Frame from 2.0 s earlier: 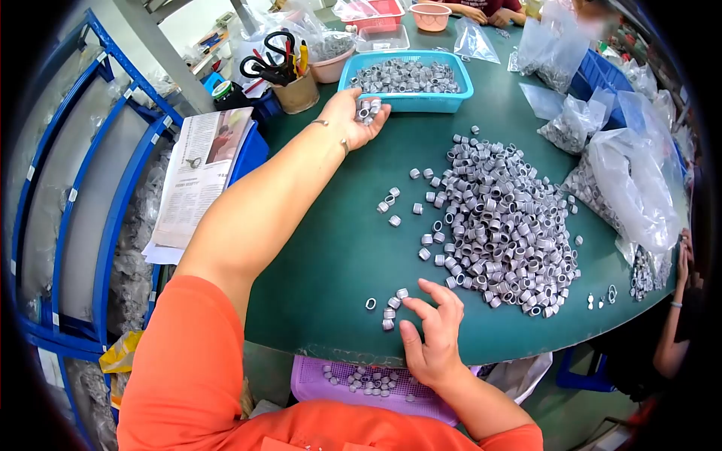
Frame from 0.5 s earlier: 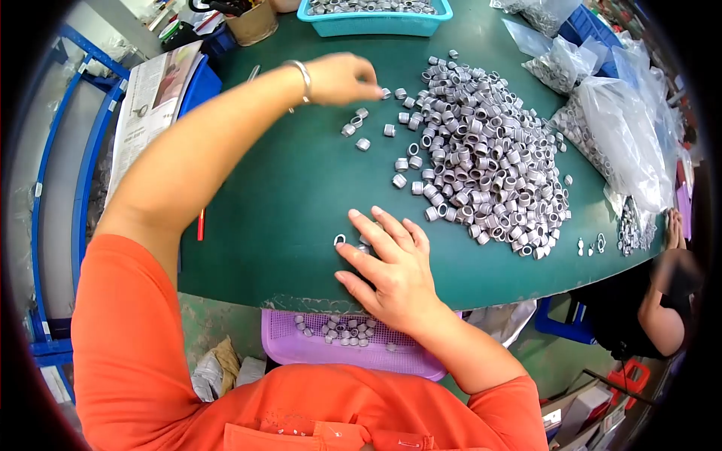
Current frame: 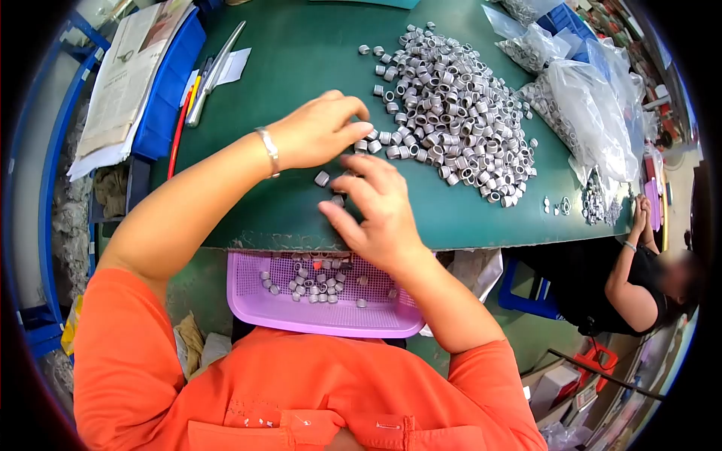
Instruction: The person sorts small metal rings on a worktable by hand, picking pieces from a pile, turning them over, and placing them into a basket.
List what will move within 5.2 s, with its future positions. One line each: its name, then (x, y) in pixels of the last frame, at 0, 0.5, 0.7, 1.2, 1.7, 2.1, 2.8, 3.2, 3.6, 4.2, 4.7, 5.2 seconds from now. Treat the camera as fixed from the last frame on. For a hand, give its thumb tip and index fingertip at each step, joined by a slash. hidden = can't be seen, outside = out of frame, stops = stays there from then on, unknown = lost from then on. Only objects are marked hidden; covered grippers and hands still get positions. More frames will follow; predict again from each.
small batch of metal rings: (336, 192) (357, 187) (354, 181) (355, 179) (368, 183) (368, 183) (333, 184) (333, 186) (333, 186) (339, 170) stops
left hand: (363, 134)/(361, 120) (353, 217)/(358, 164) (352, 206)/(355, 144) (317, 212)/(315, 168) (244, 293)/(236, 268) (197, 271)/(196, 262) (242, 197)/(241, 187) (241, 195)/(241, 188) unknown
right hand: (336, 203)/(343, 181) (390, 190)/(394, 154) (414, 189)/(440, 151) (388, 188)/(387, 157) (444, 202)/(444, 171) (442, 210)/(435, 178) (342, 208)/(339, 171) (417, 171)/(410, 145) (373, 187)/(389, 151) (370, 154)/(377, 123) (407, 122)/(405, 121) (423, 110)/(424, 110)

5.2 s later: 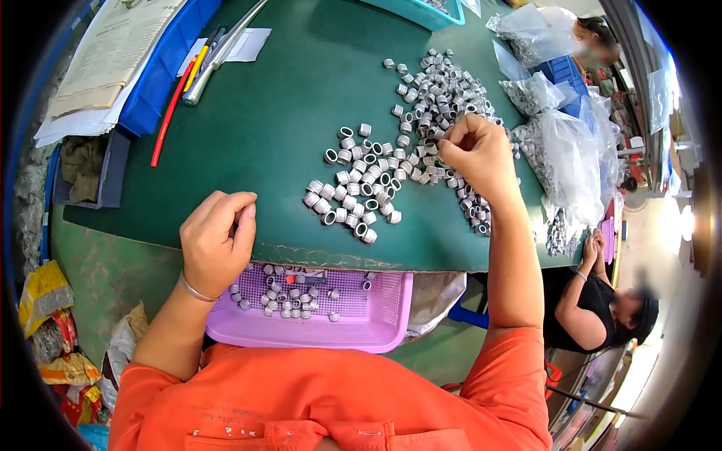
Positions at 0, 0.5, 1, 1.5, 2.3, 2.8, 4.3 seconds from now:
right hand: (446, 144)/(446, 144) (460, 6)/outside (388, 201)/(400, 160) (394, 192)/(419, 161) (448, 195)/(456, 183) (458, 181)/(465, 186) (454, 191)/(464, 184)

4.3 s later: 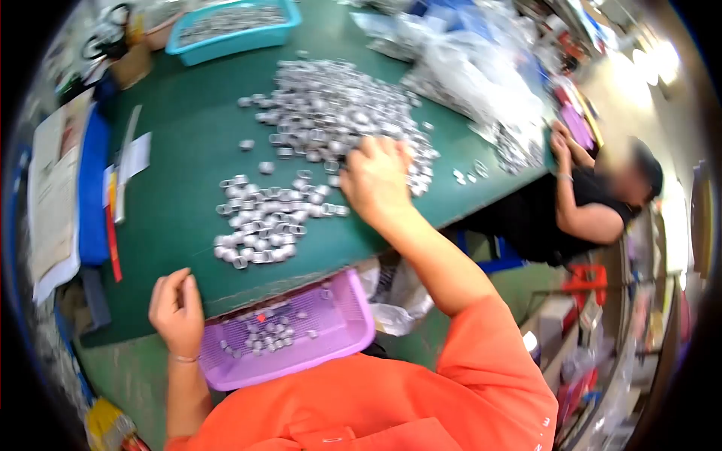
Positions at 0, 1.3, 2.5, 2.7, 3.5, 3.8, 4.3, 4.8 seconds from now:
right hand: (348, 176)/(354, 165) (358, 161)/(363, 152) (312, 70)/(310, 64) (257, 97)/(258, 98) (349, 173)/(333, 166) (341, 233)/(336, 204) (300, 274)/(287, 260) (309, 252)/(301, 238)

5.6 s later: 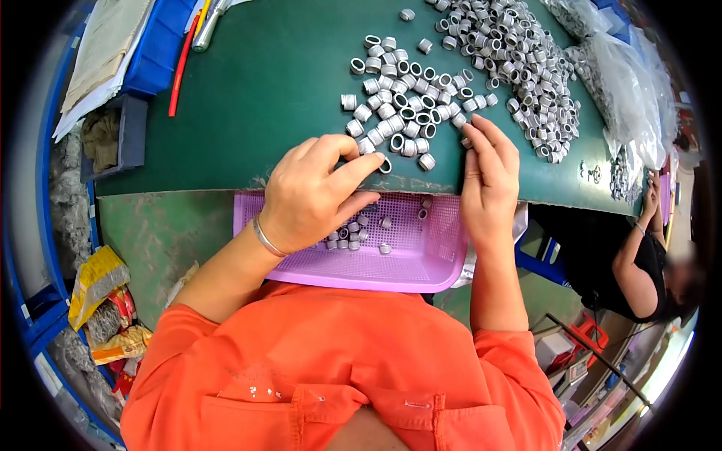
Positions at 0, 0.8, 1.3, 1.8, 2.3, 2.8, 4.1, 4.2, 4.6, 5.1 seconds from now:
small metal ring: hidden hidden hidden hidden hidden hidden hidden hidden (511, 108) (503, 152)
left hand: (366, 195)/(378, 158) (368, 194)/(372, 159) (368, 194)/(371, 159) outside/(572, 433) unknown
right hand: (473, 153)/(468, 129) (463, 155)/(469, 143) (446, 137)/(455, 131) (481, 124)/(467, 112) (496, 141)/(481, 119) (498, 106)/(483, 79) (505, 116)/(503, 102) (520, 114)/(519, 101) (508, 118)/(518, 105) (496, 163)/(544, 125)

